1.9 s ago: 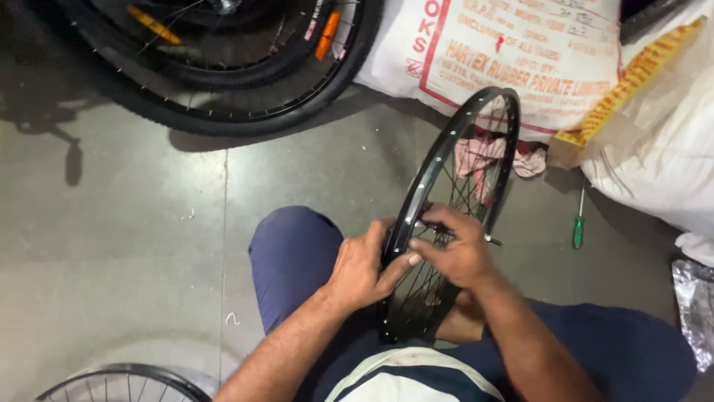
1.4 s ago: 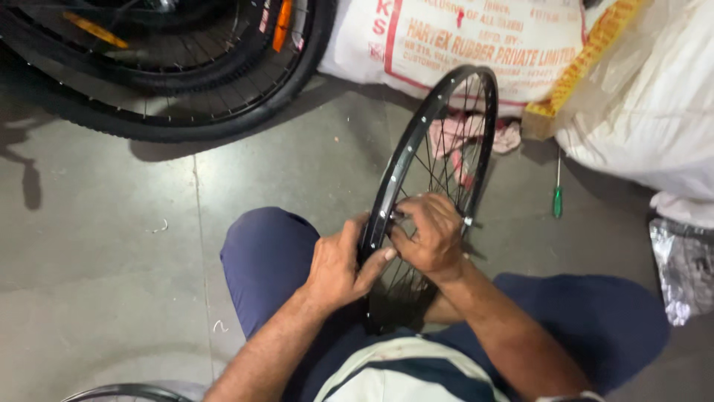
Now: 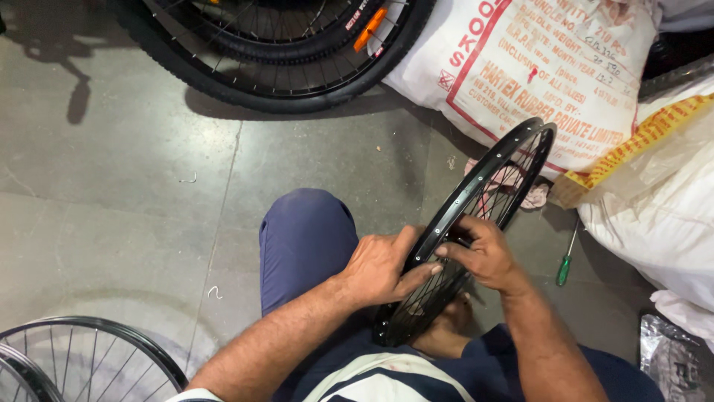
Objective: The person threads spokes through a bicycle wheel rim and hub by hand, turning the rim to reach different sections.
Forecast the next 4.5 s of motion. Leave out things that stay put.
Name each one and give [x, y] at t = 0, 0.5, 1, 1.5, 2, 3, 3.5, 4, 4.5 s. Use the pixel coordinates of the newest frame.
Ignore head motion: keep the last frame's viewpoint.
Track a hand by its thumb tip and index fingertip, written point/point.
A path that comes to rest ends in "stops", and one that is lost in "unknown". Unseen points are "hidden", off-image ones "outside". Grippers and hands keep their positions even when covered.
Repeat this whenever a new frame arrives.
black spoked bicycle wheel rim: [464, 231] [449, 230] [455, 231] [450, 234] [447, 232] stops
small metal spoke wrench: [454, 239] [443, 232] [438, 231] [429, 239] [425, 239] [429, 243] [433, 237] [441, 236] [428, 235]
left hand: [434, 268]/[419, 230] [447, 219]/[426, 187] [419, 268]/[402, 236] [412, 268]/[394, 234] [412, 271]/[390, 244] [420, 273]/[394, 247] [422, 272]/[394, 252] [419, 270]/[393, 247] [415, 267]/[388, 249]
right hand: [437, 248]/[434, 235] [430, 236]/[428, 228] [442, 223]/[438, 221] [416, 250]/[427, 234] [422, 248]/[413, 234] [414, 223]/[422, 208] [417, 225]/[433, 234] [429, 243]/[439, 227] [420, 241]/[404, 220]

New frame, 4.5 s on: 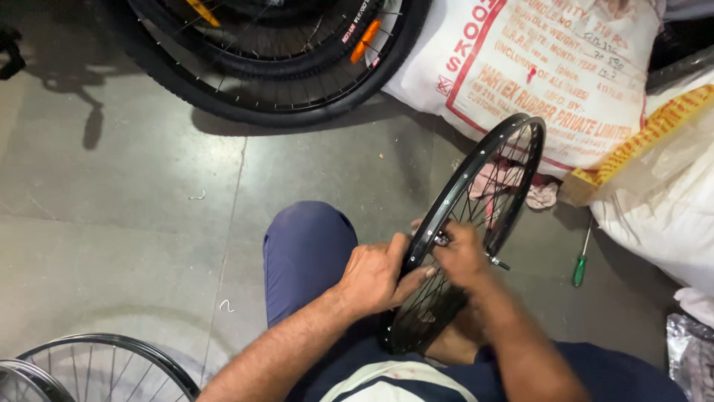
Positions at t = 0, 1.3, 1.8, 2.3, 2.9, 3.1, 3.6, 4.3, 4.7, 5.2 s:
small metal spoke wrench: [442, 239] [427, 250] [440, 249] [433, 248] [438, 250] [444, 245] [434, 246] [434, 241] [438, 236] [437, 236]
left hand: [430, 272]/[401, 254] [419, 278]/[403, 219] [425, 283]/[401, 255] [427, 282]/[398, 254] [428, 284]/[398, 259] [429, 284]/[399, 257] [428, 278]/[403, 248] [445, 219]/[416, 188] [419, 263]/[403, 229] [425, 272]/[391, 252]
right hand: [433, 245]/[417, 224] [416, 248]/[429, 238] [432, 253]/[443, 239] [409, 240]/[409, 228] [432, 265]/[434, 248] [444, 254]/[426, 237] [424, 241]/[419, 223] [427, 248]/[422, 238] [435, 249]/[442, 235] [425, 247]/[421, 226]

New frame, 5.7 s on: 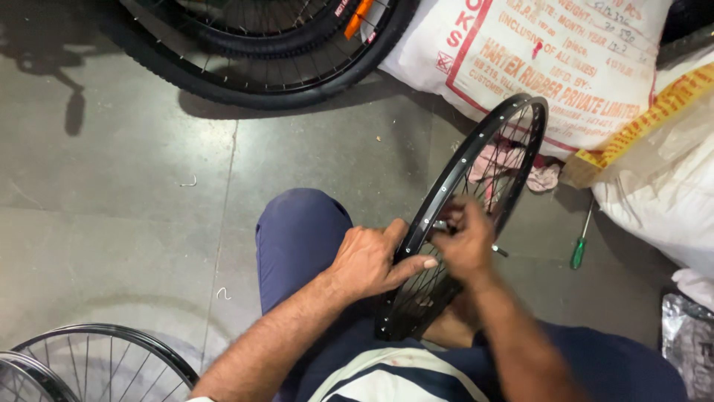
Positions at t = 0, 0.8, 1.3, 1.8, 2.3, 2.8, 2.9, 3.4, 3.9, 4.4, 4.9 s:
black spoked bicycle wheel rim: [461, 218] [466, 225] [468, 221] [466, 221] [468, 220] [445, 222] [446, 222] [452, 217] [456, 213] [460, 219] [464, 220]
small metal spoke wrench: [442, 226] [458, 227] [444, 231] [445, 234] [444, 229] [448, 224] [446, 216] [430, 221] [437, 223] [439, 231] [441, 234]
left hand: [432, 263]/[394, 242] [438, 273]/[404, 249] [436, 268]/[403, 243] [437, 266]/[401, 246] [437, 263]/[402, 243] [423, 205]/[399, 185] [410, 230]/[392, 202] [410, 260]/[393, 225] [415, 266]/[395, 236] [419, 270]/[397, 245] [424, 274]/[398, 248]
right hand: [429, 227]/[443, 204] [453, 238]/[447, 219] [445, 237]/[431, 204] [425, 223]/[431, 218] [441, 241]/[428, 224] [437, 231]/[457, 203] [438, 226]/[452, 201] [421, 232]/[414, 208] [421, 226]/[437, 206] [415, 215]/[427, 209] [418, 226]/[430, 219]

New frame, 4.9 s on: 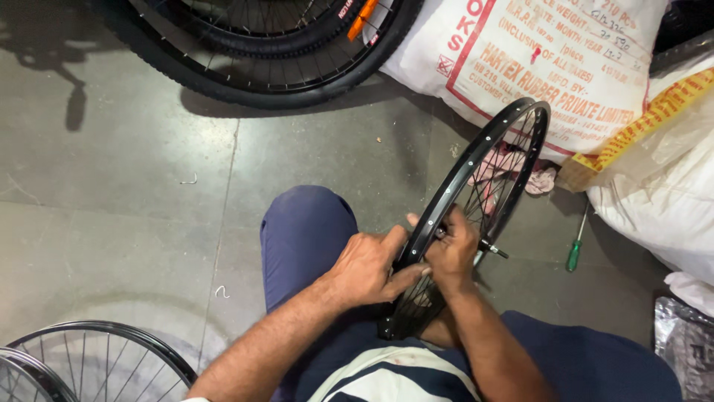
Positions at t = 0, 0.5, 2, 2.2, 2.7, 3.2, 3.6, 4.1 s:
black spoked bicycle wheel rim: [464, 219] [465, 221] [450, 233] [454, 230] [457, 230] [458, 225] [462, 219] [465, 226]
small metal spoke wrench: [441, 232] [441, 237] [428, 226] [439, 241] [444, 231] [441, 224] [441, 223] [456, 231]
left hand: [424, 271]/[399, 245] [424, 272]/[399, 247] [438, 206]/[412, 189] [422, 244]/[403, 211] [421, 266]/[405, 228] [423, 266]/[395, 244] [424, 266]/[397, 245] [431, 273]/[402, 252]
right hand: [417, 224]/[429, 217] [421, 220]/[440, 228] [418, 223]/[412, 223] [442, 246]/[441, 237] [434, 232]/[443, 222] [423, 238]/[429, 217] [439, 232]/[428, 220] [448, 240]/[448, 223]

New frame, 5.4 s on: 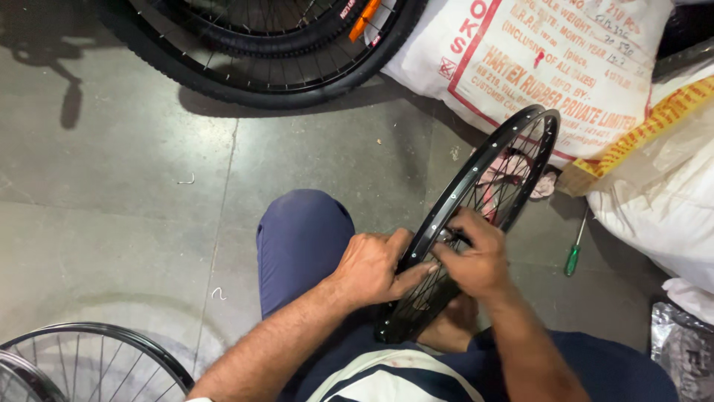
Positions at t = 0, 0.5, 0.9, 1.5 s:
small metal spoke wrench: [450, 236] [454, 236] [446, 239] [426, 224]
left hand: [431, 267]/[401, 249] [432, 270]/[400, 252] [433, 271]/[401, 248] [408, 252]/[392, 219]
right hand: [436, 244]/[448, 232] [442, 236]/[455, 222] [430, 228]/[443, 222] [422, 233]/[432, 216]

